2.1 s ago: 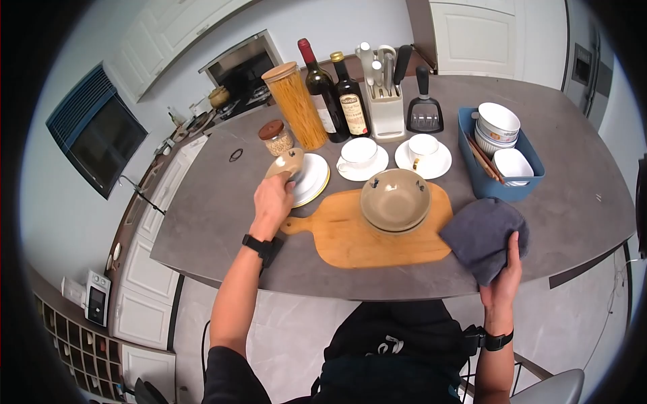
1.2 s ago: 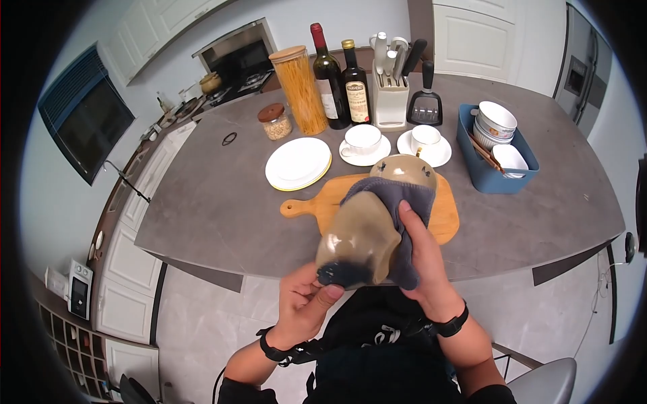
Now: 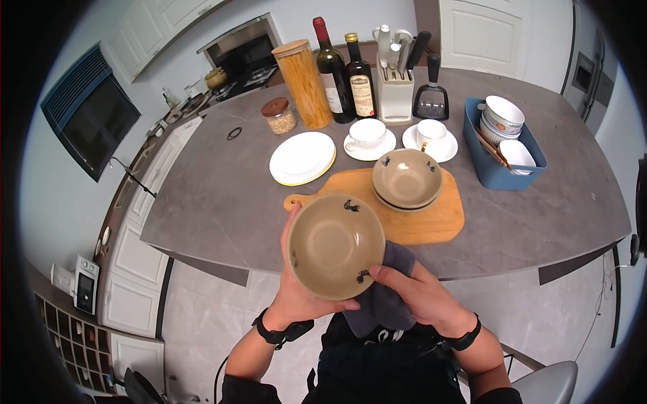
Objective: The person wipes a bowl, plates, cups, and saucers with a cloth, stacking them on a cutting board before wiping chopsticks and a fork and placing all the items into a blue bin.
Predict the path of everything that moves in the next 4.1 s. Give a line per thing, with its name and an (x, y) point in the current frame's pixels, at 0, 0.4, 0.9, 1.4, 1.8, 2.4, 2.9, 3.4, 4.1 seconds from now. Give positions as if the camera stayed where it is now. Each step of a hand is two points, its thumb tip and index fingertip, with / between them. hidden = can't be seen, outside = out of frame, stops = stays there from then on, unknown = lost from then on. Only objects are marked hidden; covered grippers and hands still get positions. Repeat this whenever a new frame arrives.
tan ceramic bowl: (336, 246) (331, 260) (341, 249) (346, 240) (353, 245) (406, 168) (406, 170) (408, 172) (430, 172)
dark gray cloth: (384, 298) (365, 234) (333, 295) (363, 273) (442, 220) (489, 222) (483, 224) stops
left hand: (364, 309)/(296, 205) (310, 288)/(324, 225) (293, 293)/(331, 239) (361, 298)/(331, 200) (364, 284)/(339, 210) (375, 149)/(387, 152) (383, 166)/(384, 154) (381, 170)/(377, 148) (280, 163)/(267, 166)
right hand: (378, 259)/(360, 248) (373, 274)/(363, 230) (359, 323)/(329, 299) (380, 308)/(351, 282) (477, 216)/(457, 192) (511, 221)/(510, 206) (502, 220)/(499, 207) stops

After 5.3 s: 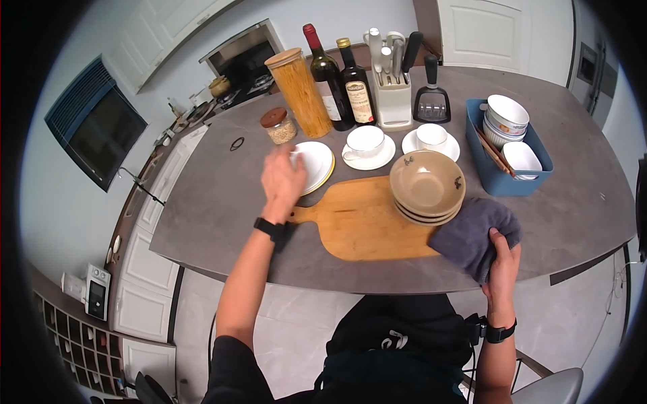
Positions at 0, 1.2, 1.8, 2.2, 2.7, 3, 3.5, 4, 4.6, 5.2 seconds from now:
dark gray cloth: (475, 236) (303, 257) (308, 250) (310, 203) (325, 234) (310, 231) (358, 236) (378, 266) (401, 300) (435, 321)
white plate: (310, 166) (315, 245) (291, 256) (324, 253) (297, 222) (314, 237) (320, 270) (316, 275) (321, 215) (350, 214)
left hand: (300, 153)/(290, 150) (251, 245)/(291, 230) (219, 259)/(274, 229) (247, 239)/(297, 222) (228, 230)/(271, 212) (254, 236)/(288, 226) (281, 244)/(286, 221) (283, 256)/(282, 231) (287, 206)/(292, 197) (322, 208)/(317, 185)
right hand: (495, 230)/(495, 216) (293, 304)/(279, 262) (304, 299)/(282, 262) (291, 247)/(275, 196) (307, 279)/(292, 236) (288, 268)/(266, 228) (334, 231)/(325, 219) (336, 272)/(316, 267) (452, 246)/(373, 258) (453, 292)/(412, 279)

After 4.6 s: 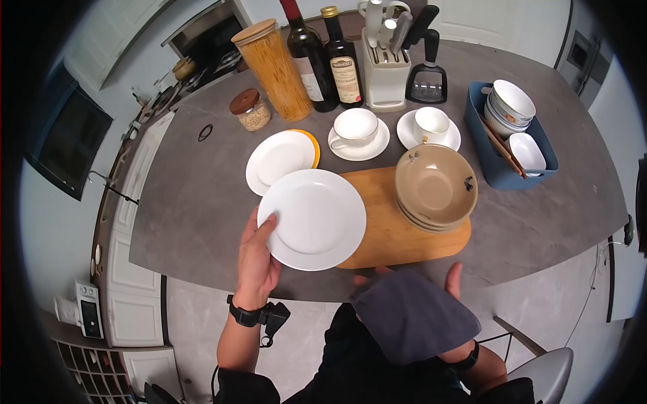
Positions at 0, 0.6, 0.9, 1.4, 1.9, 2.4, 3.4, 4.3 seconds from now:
dark gray cloth: (412, 315) (448, 336) (457, 316) (381, 286) (392, 312) (417, 301) (337, 270) (318, 270)
white plate: (311, 219) (344, 215) stops
cream-white plate: (280, 160) (280, 160) (280, 160) (280, 160) (280, 160) (281, 162) (323, 258) (365, 266)
left hand: (273, 216)/(276, 200) (313, 213)/(305, 185) (315, 221)/(300, 190) (340, 272)/(341, 283) (356, 285)/(383, 279) (255, 173)/(246, 179) (257, 276)/(312, 249) (260, 290)/(314, 257)
right hand: (463, 257)/(377, 270) (467, 310)/(421, 290) (489, 278)/(441, 256) (462, 251)/(401, 227) (451, 305)/(400, 274) (472, 298)/(434, 276) (313, 319)/(308, 260) (305, 329)/(278, 281)

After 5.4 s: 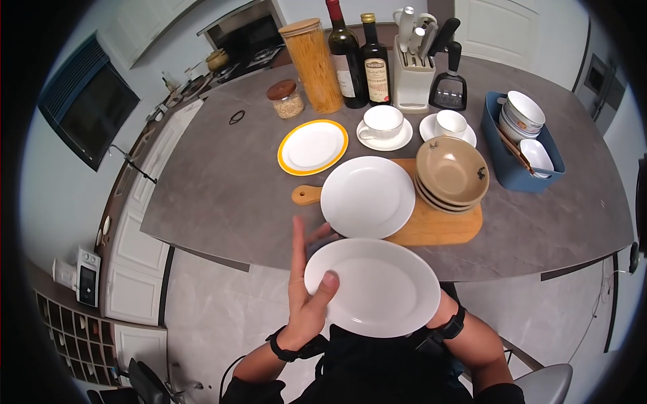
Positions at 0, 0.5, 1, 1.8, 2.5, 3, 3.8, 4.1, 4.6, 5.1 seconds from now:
dark gray cloth: hidden (395, 314) (373, 300) (423, 308) (419, 310) (421, 324) (339, 264) (347, 233) (345, 240) (360, 278)
cream-white plate: (372, 287) (324, 243) (341, 219) (398, 186) (382, 191) stops
yellow-rimmed white plate: (312, 146) (312, 146) (312, 146) (312, 146) (312, 146) (312, 147) (346, 227) (379, 271) (381, 273) (335, 233)
left hand: (335, 270)/(300, 220) (270, 239)/(281, 224) (269, 209)/(279, 195) (340, 189)/(332, 176) (329, 189)/(311, 178) (288, 152)/(289, 155) (262, 255)/(323, 236) (294, 264)/(342, 240) (293, 267)/(334, 236) (259, 256)/(305, 227)
right hand: (377, 282)/(357, 261) (400, 295)/(376, 289) (410, 264)/(369, 265) (444, 302)/(429, 282) (435, 306)/(424, 283) (439, 316)/(426, 301) (316, 321)/(309, 265) (325, 291)/(313, 231) (332, 302)/(309, 247) (345, 338)/(330, 288)

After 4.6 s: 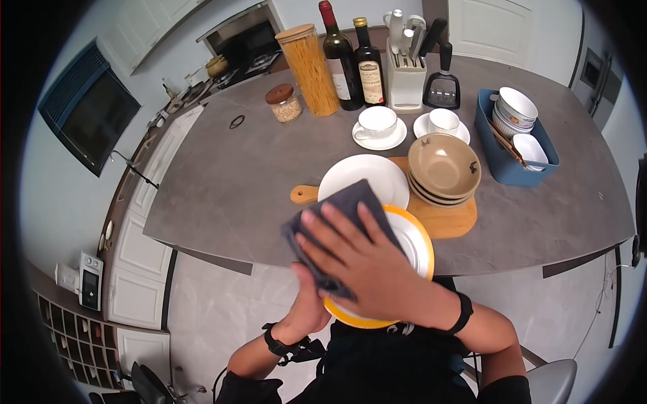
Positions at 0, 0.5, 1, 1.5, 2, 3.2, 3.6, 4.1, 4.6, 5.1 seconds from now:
dark gray cloth: (339, 232) (355, 271) (401, 225) (334, 245) hidden (492, 249) stops
cream-white plate: (364, 180) (364, 180) (364, 180) (364, 180) (364, 180) (364, 180) (364, 180) (372, 172) (346, 159) (314, 138)
yellow-rimmed white plate: (376, 266) (330, 224) (350, 274) (372, 293) (386, 305) (317, 141) (323, 142) (333, 116) stops
left hand: (289, 259)/(330, 232) (257, 248)/(301, 222) (311, 272)/(322, 249) (338, 278)/(303, 228) (352, 303)/(351, 268) (284, 144)/(283, 144) (291, 151)/(278, 149) (341, 182)/(320, 194) (306, 144)/(306, 155) (280, 134)/(282, 144)
right hand: (328, 294)/(304, 239) (342, 331)/(325, 280) (391, 237)/(396, 187) (393, 288)/(372, 269) (385, 299)/(356, 304) (516, 228)/(494, 220) (515, 225)/(495, 218) (515, 221)/(495, 213) (514, 222)/(492, 216) (511, 224)/(489, 218)

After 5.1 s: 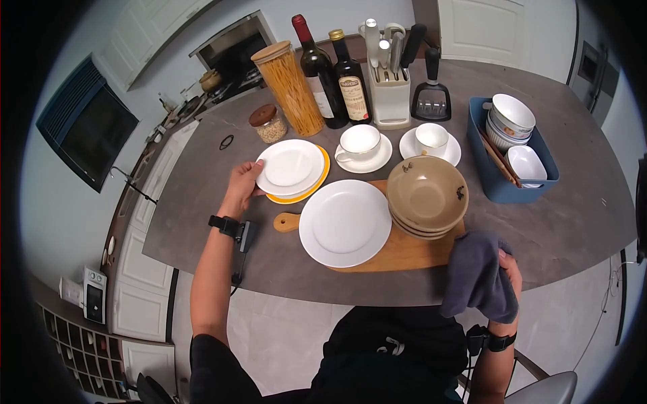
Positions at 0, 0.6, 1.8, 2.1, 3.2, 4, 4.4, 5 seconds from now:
dark gray cloth: (478, 275) (478, 277) (477, 276) (477, 276) (477, 277) (396, 291) (334, 262) (345, 245)
white plate: (345, 223) (345, 223) (346, 219) (297, 167) (294, 170) stops
left hand: (262, 159)/(266, 169) (271, 171)/(261, 173) (312, 205)/(309, 211) (262, 166)/(265, 172) (268, 172)/(262, 176) (337, 259)/(350, 240) (312, 231)/(322, 224) (358, 205)/(361, 184)
right hand: (502, 251)/(478, 244) (502, 252)/(477, 246) (502, 251)/(479, 245) (502, 252)/(478, 246) (503, 253)/(481, 247) (425, 264)/(396, 256) (362, 263)/(365, 238) (475, 213)/(477, 194)

